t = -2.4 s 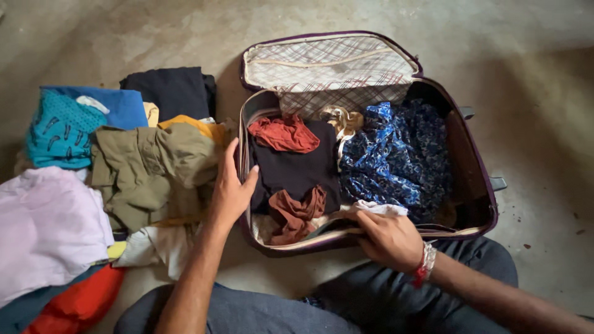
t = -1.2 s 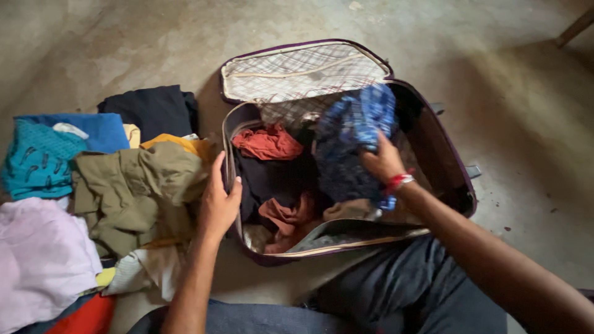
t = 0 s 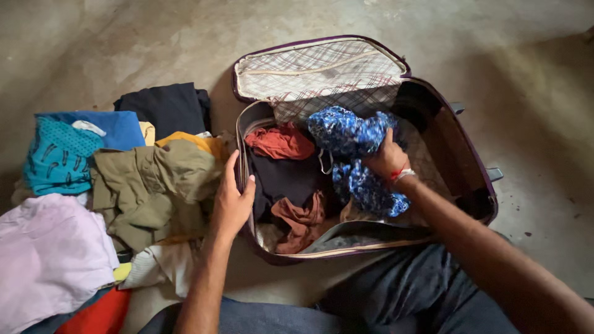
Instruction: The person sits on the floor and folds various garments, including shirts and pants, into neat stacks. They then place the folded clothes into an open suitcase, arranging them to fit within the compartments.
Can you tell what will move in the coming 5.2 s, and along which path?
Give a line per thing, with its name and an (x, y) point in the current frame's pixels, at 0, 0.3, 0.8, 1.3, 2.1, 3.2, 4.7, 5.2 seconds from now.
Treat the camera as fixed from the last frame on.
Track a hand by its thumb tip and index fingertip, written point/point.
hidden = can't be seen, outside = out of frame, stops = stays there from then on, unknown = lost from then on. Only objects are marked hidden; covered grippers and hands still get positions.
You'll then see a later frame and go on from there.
blue floral patterned garment: (357, 156) (353, 153) (299, 146) (296, 169) (308, 169) (302, 172) (296, 165) (296, 165)
small white cloth: (359, 213) (359, 213) (359, 213) (359, 213) (359, 213) (359, 213) (325, 227) (285, 236)
right hand: (363, 160)/(390, 128) (361, 145)/(379, 112) (315, 135)/(336, 93) (297, 172)/(316, 112) (279, 151)/(288, 128) (276, 151)/(288, 127) (329, 225)/(342, 224) (305, 235)/(307, 235)

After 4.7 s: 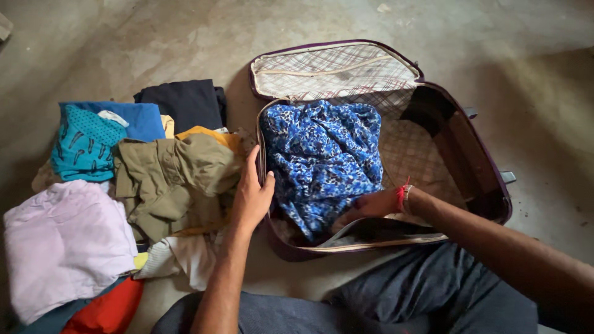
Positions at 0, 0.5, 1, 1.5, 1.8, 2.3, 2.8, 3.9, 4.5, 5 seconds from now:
blue floral patterned garment: (322, 162) (322, 162) (322, 162) (320, 158) (316, 159) (309, 163) (312, 160) (320, 158) (326, 161) (323, 158)
small white cloth: (345, 221) (306, 228) (317, 228) stops
right hand: (345, 221)/(356, 222) (322, 229)/(322, 230) (370, 151)/(363, 141) (350, 134)/(369, 120) (332, 131)/(355, 124) (320, 135)/(322, 128) (313, 145)/(336, 107) (304, 166)/(306, 128) (290, 164)/(287, 130) (306, 186)/(298, 150)

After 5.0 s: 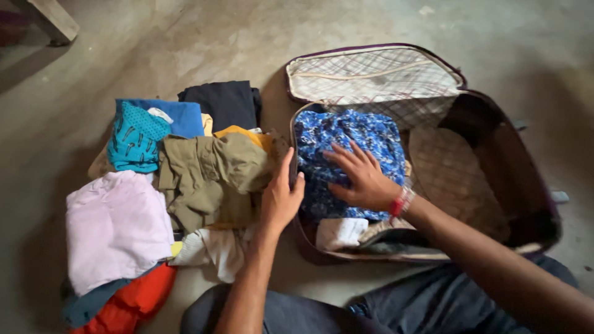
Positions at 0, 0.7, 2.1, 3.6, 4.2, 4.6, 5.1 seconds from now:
left hand: (302, 174)/(289, 147) (307, 209)/(291, 177) (302, 207)/(292, 182) stops
right hand: (331, 189)/(326, 154) (409, 220)/(412, 226) (413, 226)/(409, 220) stops

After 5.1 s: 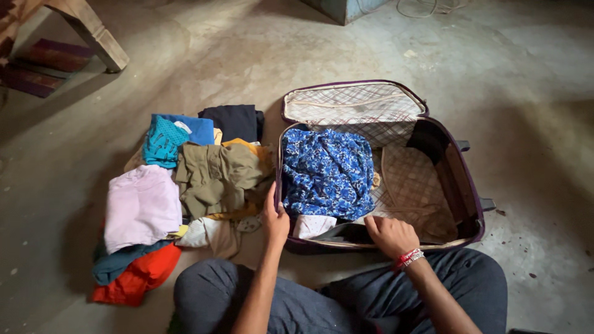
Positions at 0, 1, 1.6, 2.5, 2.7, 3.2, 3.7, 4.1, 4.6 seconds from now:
left hand: (280, 203)/(274, 183) (282, 201)/(272, 181) (251, 181)/(240, 162) (253, 189)/(236, 166) (258, 189)/(235, 165) (251, 185)/(239, 163) (243, 180)/(236, 165) (251, 176)/(238, 158) (223, 173)/(224, 140)

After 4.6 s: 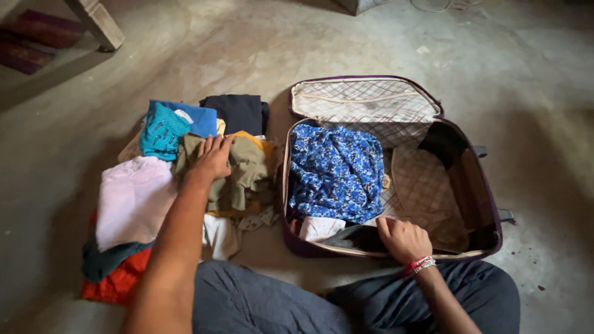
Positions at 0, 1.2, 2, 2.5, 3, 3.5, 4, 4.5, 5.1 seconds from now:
olive green garment: (228, 171) (230, 177) (282, 142) (377, 158) (460, 208) (438, 203) (412, 212) (412, 217) (417, 217)
left hand: (227, 169)/(229, 134) (223, 177)/(224, 152) (265, 139)/(266, 111) (371, 148)/(359, 126) (443, 262)/(464, 228) (339, 185)/(343, 180) (320, 201)/(364, 197) (314, 187)/(357, 185) (318, 187)/(359, 184)
right hand: (387, 230)/(378, 217) (382, 221)/(385, 227) (383, 221)/(384, 222) (419, 213)/(412, 195) (478, 215)/(460, 197) (483, 213)/(457, 193) (463, 214)/(438, 193) (465, 218)/(433, 194) (481, 212)/(450, 190)

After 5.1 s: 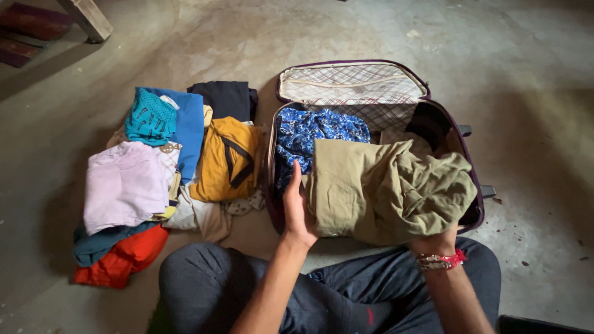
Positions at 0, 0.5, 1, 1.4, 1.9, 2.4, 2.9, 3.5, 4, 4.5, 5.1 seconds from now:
olive green garment: (390, 191) (388, 186) (378, 174) (366, 184) (355, 185) (371, 184) (396, 183) (407, 155) (392, 158) stops
left hand: (294, 163)/(335, 161) (326, 173)/(351, 173) (366, 191)/(374, 172) (360, 192)/(352, 170) (357, 191)/(353, 177) (370, 186)/(352, 152) (346, 187)/(332, 166) (343, 201)/(333, 191) (346, 201)/(338, 194) (348, 202)/(340, 191) (379, 292)/(367, 287)
right hand: (452, 186)/(425, 167) (433, 178)/(413, 165) (370, 193)/(400, 162) (383, 193)/(410, 164) (384, 193)/(405, 164) (388, 194)/(387, 177) (418, 183)/(415, 172) (419, 148)/(422, 139) (398, 156)/(418, 143) (387, 176)/(389, 165) (385, 212)/(388, 214)

